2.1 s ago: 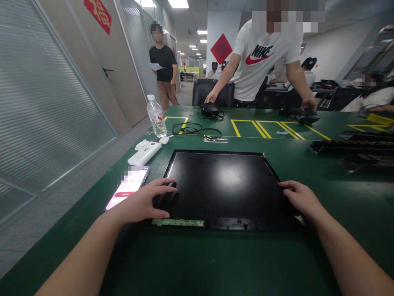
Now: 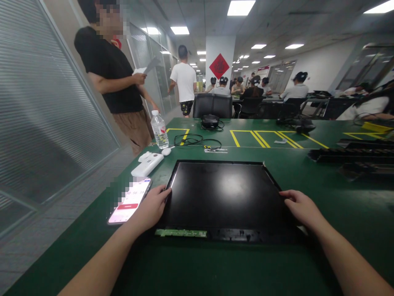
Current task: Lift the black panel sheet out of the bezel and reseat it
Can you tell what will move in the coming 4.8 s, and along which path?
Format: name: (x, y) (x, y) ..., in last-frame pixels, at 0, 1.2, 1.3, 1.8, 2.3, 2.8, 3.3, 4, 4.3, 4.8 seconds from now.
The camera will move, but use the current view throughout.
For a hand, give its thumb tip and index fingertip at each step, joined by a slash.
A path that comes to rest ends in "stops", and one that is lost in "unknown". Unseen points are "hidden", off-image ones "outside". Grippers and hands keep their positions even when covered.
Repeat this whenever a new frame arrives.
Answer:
left hand: (164, 199)/(173, 191) (163, 197)/(166, 186) (163, 197)/(166, 189) (164, 196)/(167, 190) (164, 195)/(170, 191) (167, 191)/(167, 183) (172, 194)/(163, 180) (165, 193)/(169, 191) (172, 192)/(168, 198) (173, 193)/(169, 195)

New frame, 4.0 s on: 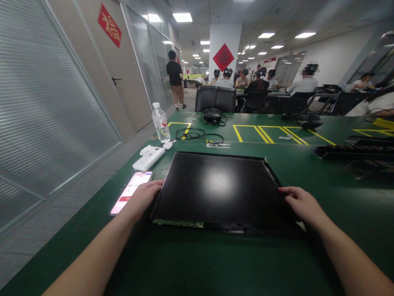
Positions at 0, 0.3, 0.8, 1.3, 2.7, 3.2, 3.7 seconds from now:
black panel sheet: (221, 187) (220, 188) (220, 188) (220, 181) (281, 166) (325, 167) (328, 172)
left hand: (166, 187)/(170, 185) (172, 185)/(168, 192) (174, 186)/(170, 188) (172, 182)/(167, 182) (175, 190)/(175, 182) (179, 199)/(180, 188) (179, 199)/(180, 188)
right hand: (285, 197)/(277, 190) (285, 197)/(277, 190) (284, 196)/(277, 190) (281, 187)/(278, 185) (323, 188)/(328, 191) (339, 186)/(352, 196) (337, 189)/(350, 192)

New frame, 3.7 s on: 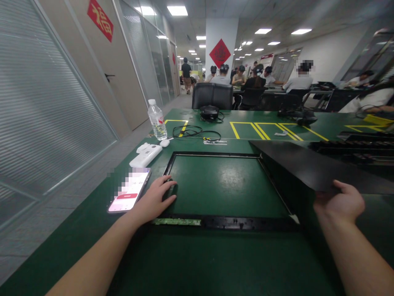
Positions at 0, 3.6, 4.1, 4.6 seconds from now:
black panel sheet: (320, 166) (305, 165) (284, 160) (253, 156)
left hand: (176, 196)/(177, 185) (177, 194)/(181, 185) (177, 191)/(179, 183) (158, 168)/(169, 170)
right hand: (328, 182)/(339, 184) (311, 185)/(322, 181) (305, 181)/(312, 175) (296, 185)/(291, 173)

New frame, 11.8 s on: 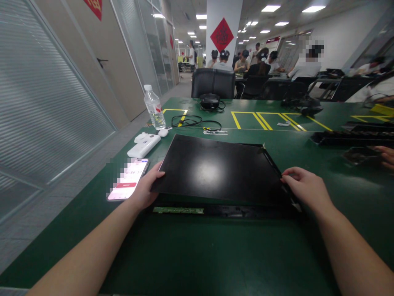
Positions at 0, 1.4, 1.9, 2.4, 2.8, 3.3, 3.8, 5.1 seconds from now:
left hand: (167, 172)/(174, 159) (167, 172)/(175, 160) (167, 172)/(174, 160) (167, 172)/(174, 160) (167, 166)/(176, 160) (167, 167)/(171, 159) (174, 175)/(172, 168) (175, 179)/(170, 171)

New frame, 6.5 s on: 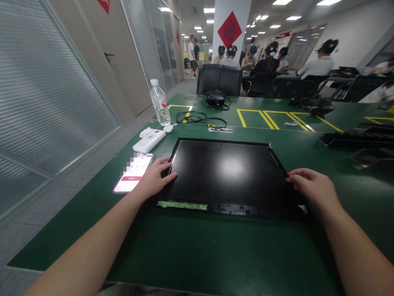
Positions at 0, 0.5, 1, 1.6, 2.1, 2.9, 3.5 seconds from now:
left hand: (178, 172)/(175, 167) (178, 173)/(175, 164) (181, 196)/(184, 172) (175, 197)/(184, 177) (174, 196)/(182, 179) (168, 173)/(173, 167) (167, 173)/(174, 166)

